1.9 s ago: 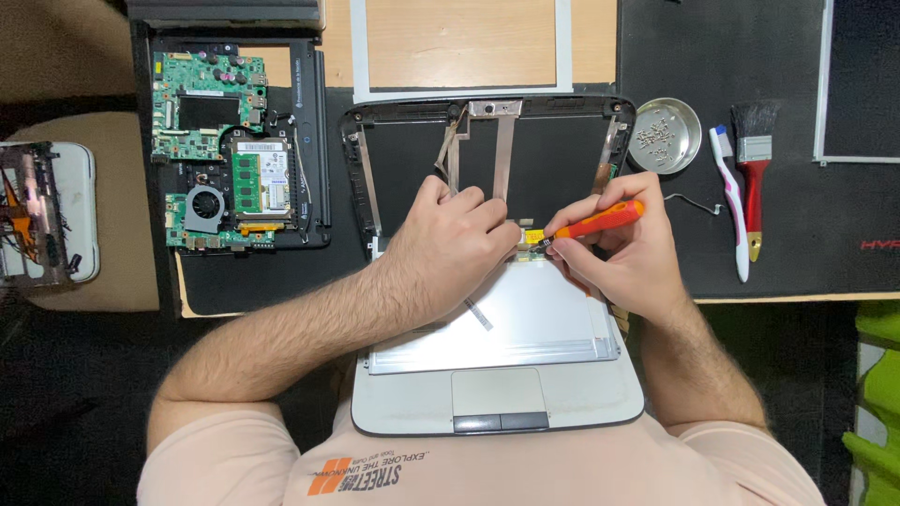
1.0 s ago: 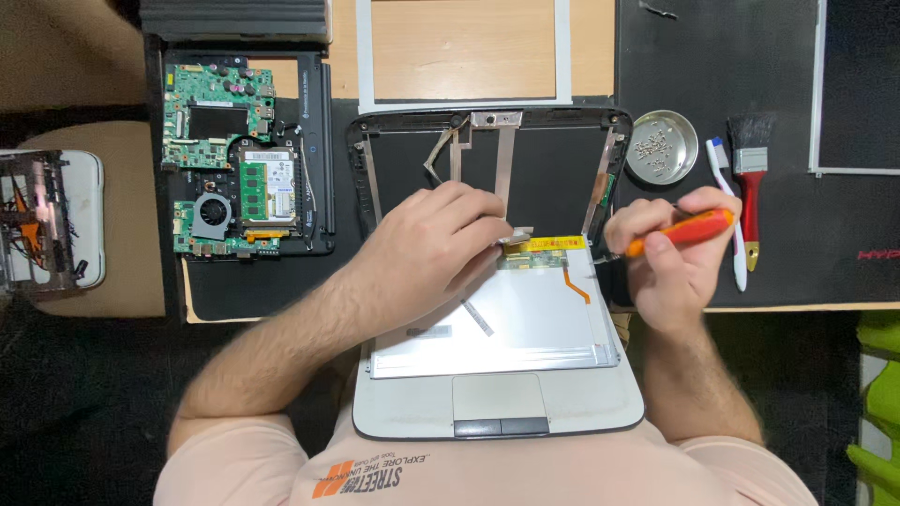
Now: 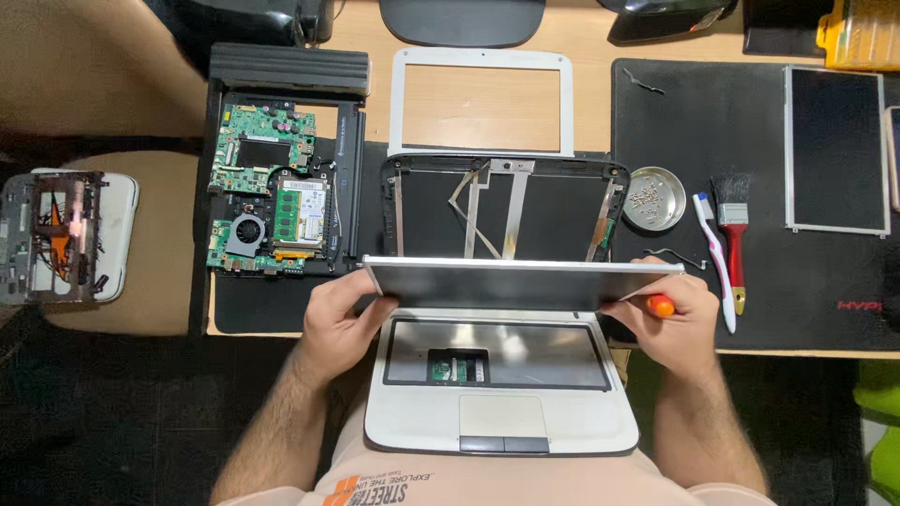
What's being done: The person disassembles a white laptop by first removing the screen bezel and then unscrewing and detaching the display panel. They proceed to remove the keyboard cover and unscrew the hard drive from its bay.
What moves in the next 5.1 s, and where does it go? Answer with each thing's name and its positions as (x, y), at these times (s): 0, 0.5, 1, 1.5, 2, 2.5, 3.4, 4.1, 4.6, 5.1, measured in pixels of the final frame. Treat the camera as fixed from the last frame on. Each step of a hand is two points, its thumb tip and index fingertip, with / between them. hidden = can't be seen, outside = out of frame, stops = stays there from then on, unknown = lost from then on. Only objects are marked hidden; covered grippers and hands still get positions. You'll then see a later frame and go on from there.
LCD display panel: (517, 285) (493, 260) (496, 270) (504, 269) (516, 279) (592, 241) (788, 155) (764, 154) (737, 149) (736, 146)
orange-handled screwdriver: (658, 305) (639, 287) hidden hidden hidden hidden hidden hidden hidden hidden
white and pink toothbrush: (717, 260) (717, 260) (717, 260) (707, 240) (689, 262) stops
left hand: (395, 296)/(403, 284) (370, 281)/(382, 269) (377, 285)/(390, 274) (393, 285)/(399, 274) (397, 285)/(410, 272) (432, 265)/(443, 249) (370, 255)/(380, 267) stops
right hand: (608, 300)/(627, 300) (627, 291)/(651, 239) (634, 263)/(634, 256) (704, 253)/(710, 243) (676, 262)/(692, 249) (666, 302)/(676, 265) (765, 231)/(815, 213) (740, 228)/(825, 212) (739, 224)/(801, 214) (721, 229)/(755, 204)

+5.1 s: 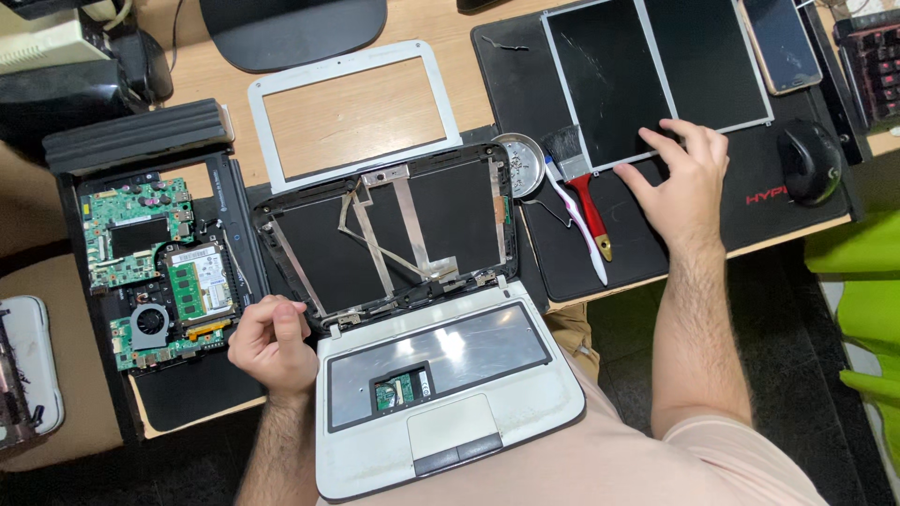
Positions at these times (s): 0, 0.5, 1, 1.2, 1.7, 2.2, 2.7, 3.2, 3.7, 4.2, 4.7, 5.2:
white and pink toothbrush: (578, 216) (578, 216) (578, 216) (578, 216) (578, 216) (563, 205) (574, 191) (605, 169) (592, 144) stops
red-handled paintbrush: (581, 186) (581, 186) (581, 186) (581, 186) (577, 181) (554, 189) (557, 190) (596, 160) (570, 146) stops
round metal dish of screws: (519, 166) (519, 166) (519, 166) (519, 166) (519, 166) (519, 166) (519, 166) (519, 166) (502, 161) (533, 144) stops
small grey ribbon cable: (547, 209) (547, 209) (547, 209) (547, 209) (547, 209) (547, 209) (547, 209) (547, 209) (547, 209) (547, 209) (532, 166) (518, 130)
right hand: (621, 163)/(642, 130) (596, 171)/(597, 138) (590, 166)/(597, 134) (591, 164)/(599, 130) (585, 196)/(586, 188) (572, 216)/(585, 189) (585, 205)/(598, 179) (617, 176)/(627, 163) (527, 191)/(521, 185) (547, 178)/(549, 169) (558, 179)/(560, 185) (558, 146)/(566, 152)

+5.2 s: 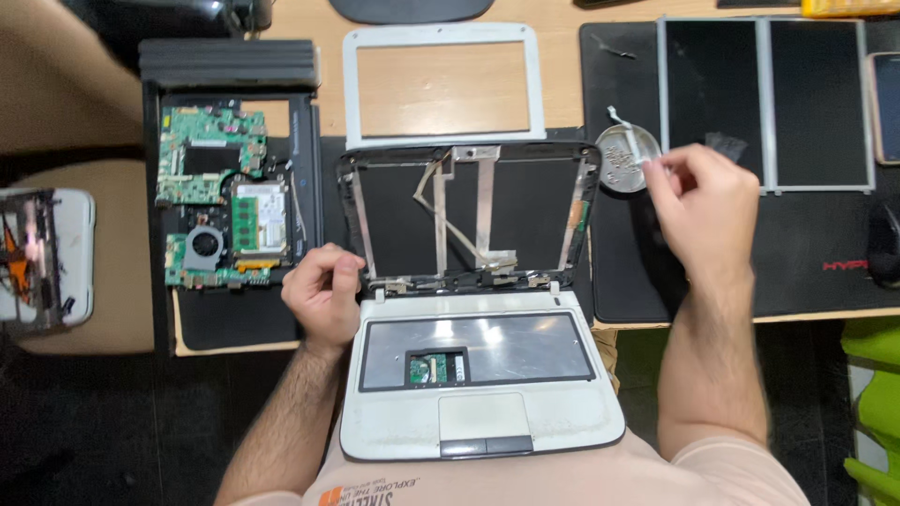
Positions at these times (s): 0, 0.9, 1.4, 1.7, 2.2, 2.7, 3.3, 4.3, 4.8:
white laptop with dark lid: (470, 295) (470, 295) (470, 295) (470, 295) (469, 296) (468, 297) (469, 294) (471, 234) (475, 230)
orange-handled screwdriver: hidden hidden hidden hidden hidden hidden (617, 235) (613, 243) (594, 253)
small grey ribbon cable: (629, 136) (629, 119) (618, 94) (627, 99) stops
left hand: (346, 255)/(358, 268) (346, 253)/(353, 264) (346, 252)/(354, 263) (345, 252)/(346, 252) (351, 286)/(343, 225) (354, 264)/(343, 229) (358, 264)/(368, 234) (379, 245)/(347, 190) (401, 254)/(371, 201)
right hand: (649, 162)/(656, 171) (636, 136)/(643, 142) (643, 112)/(635, 99) (615, 184)/(612, 177) (604, 273)/(596, 212) (609, 240)/(598, 218) (629, 247)/(612, 259) (590, 238)/(589, 250) (575, 246)/(577, 255)

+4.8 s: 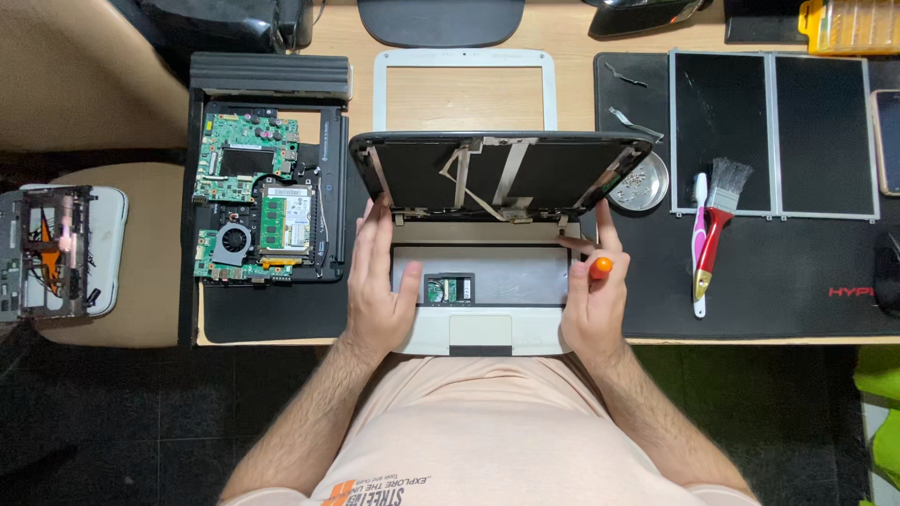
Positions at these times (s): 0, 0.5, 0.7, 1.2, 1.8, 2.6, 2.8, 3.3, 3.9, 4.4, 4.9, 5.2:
white laptop with dark lid: (487, 242) (482, 243) (481, 245) (484, 229) (472, 219) stops
orange-handled screwdriver: (599, 270) (557, 269) (540, 259) (535, 249) (641, 247) (610, 238) (608, 242) (598, 253) (583, 269) (579, 271) (587, 273) (595, 268)
left hand: (415, 262)/(390, 211) (446, 272)/(414, 221) (456, 261)/(432, 213) (473, 263)/(432, 194) (439, 262)/(417, 205) (470, 297)/(468, 262) (500, 304)/(498, 267) (497, 306)/(496, 270) (495, 305)/(496, 270) (494, 305)/(494, 271) (492, 301)/(493, 273) (483, 292)/(491, 275)
right hand: (580, 262)/(582, 271) (534, 265)/(559, 266) (525, 249)/(547, 251) (509, 249)/(540, 241) (657, 243)/(630, 249) (608, 232)/(594, 232) (584, 241)/(636, 201) (577, 248)/(616, 222) (571, 266)/(586, 249) (567, 280)/(593, 263) (597, 283)/(602, 263) (631, 268)/(615, 240)

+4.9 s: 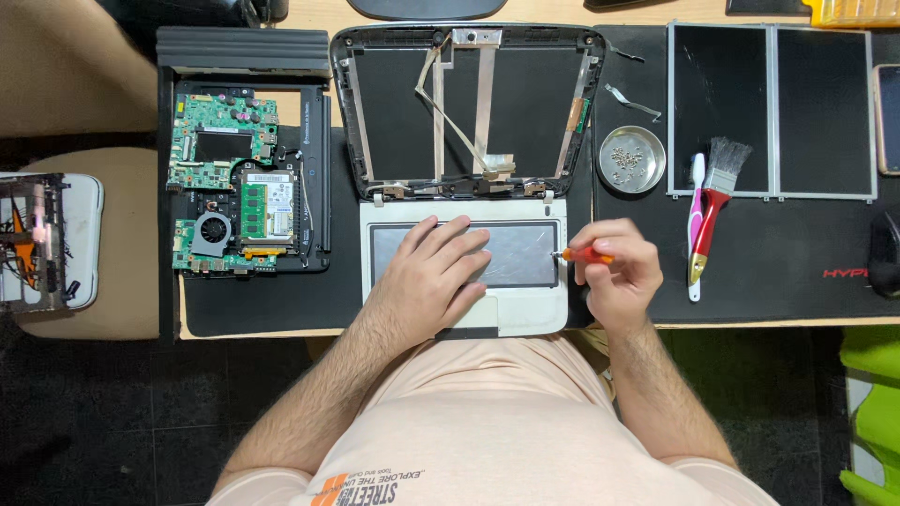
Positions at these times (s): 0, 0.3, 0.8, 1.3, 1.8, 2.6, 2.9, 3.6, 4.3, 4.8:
orange-handled screwdriver: (585, 254) (593, 250) (595, 252) (591, 248) (592, 253) (591, 246) (599, 238) (702, 178) (626, 228) (605, 237)
left hand: (487, 285)/(487, 256) (478, 275)/(486, 258) (479, 277)/(485, 259) (478, 276)/(486, 259) (477, 277)/(487, 259) (481, 276)/(488, 258) (482, 275)/(489, 257) (481, 275)/(489, 257) (476, 272)/(456, 273) (463, 287)/(447, 288)
right hand: (596, 266)/(600, 245) (630, 249)/(614, 221) (614, 261)/(616, 237) (631, 247)/(595, 232) (636, 263)/(600, 223) (592, 255)/(599, 228) (623, 241)/(610, 215) (677, 164)/(689, 165) (587, 225)/(606, 244) (562, 233)/(588, 246)

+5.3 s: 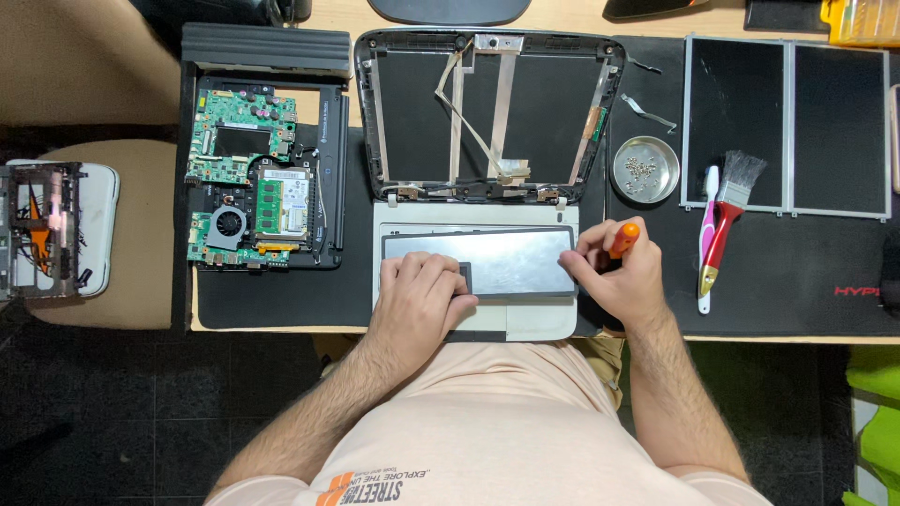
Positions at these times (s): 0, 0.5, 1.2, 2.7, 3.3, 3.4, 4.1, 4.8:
white laptop with dark lid: (475, 204) (475, 204) (475, 204) (472, 223) (484, 275) (485, 273) (482, 270) (483, 264)
orange-handled screwdriver: (623, 240) (652, 232) (669, 231) (704, 266) (760, 184) (728, 141) (641, 83) (703, 114)
metal keyboard cover plate: (478, 264) (494, 263) (499, 254) (608, 273) (606, 100) (561, 95) (492, 91) (471, 83)
left hand: (480, 294)/(458, 293) (469, 291)/(457, 280) (399, 272)/(402, 284) (346, 201)/(355, 176) (339, 239)/(371, 254) (331, 250)/(373, 253) (329, 248)/(378, 247) (319, 254)/(378, 238)
right hand: (568, 249)/(605, 250) (591, 248)/(629, 242) (596, 256)/(647, 242) (648, 276)/(683, 282) (681, 174)/(731, 187) (652, 143)/(698, 147) (580, 107)/(618, 96) (646, 114)/(664, 122)

